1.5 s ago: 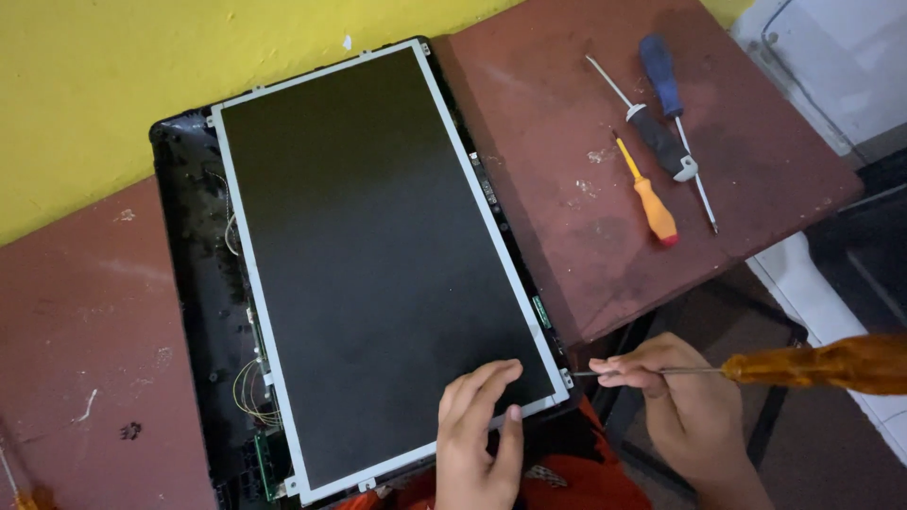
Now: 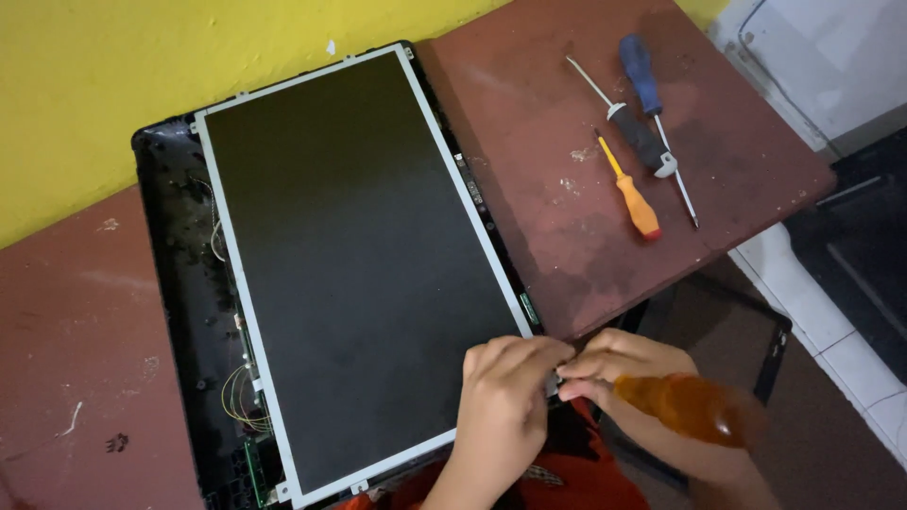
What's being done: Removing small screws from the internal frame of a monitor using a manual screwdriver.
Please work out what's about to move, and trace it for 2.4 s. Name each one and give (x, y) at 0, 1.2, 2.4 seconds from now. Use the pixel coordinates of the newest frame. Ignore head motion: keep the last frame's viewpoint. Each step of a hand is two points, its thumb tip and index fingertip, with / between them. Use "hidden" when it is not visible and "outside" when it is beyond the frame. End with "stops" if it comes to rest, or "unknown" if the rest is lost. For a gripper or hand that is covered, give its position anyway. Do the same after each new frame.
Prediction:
amber-handled screwdriver: (666, 401) (642, 381) (684, 355)
left hand: (525, 383)/(567, 355) (529, 375)/(563, 376) (271, 408)/(261, 389)
right hand: (562, 392)/(558, 377) (577, 388)/(570, 352) (609, 365)/(599, 360)

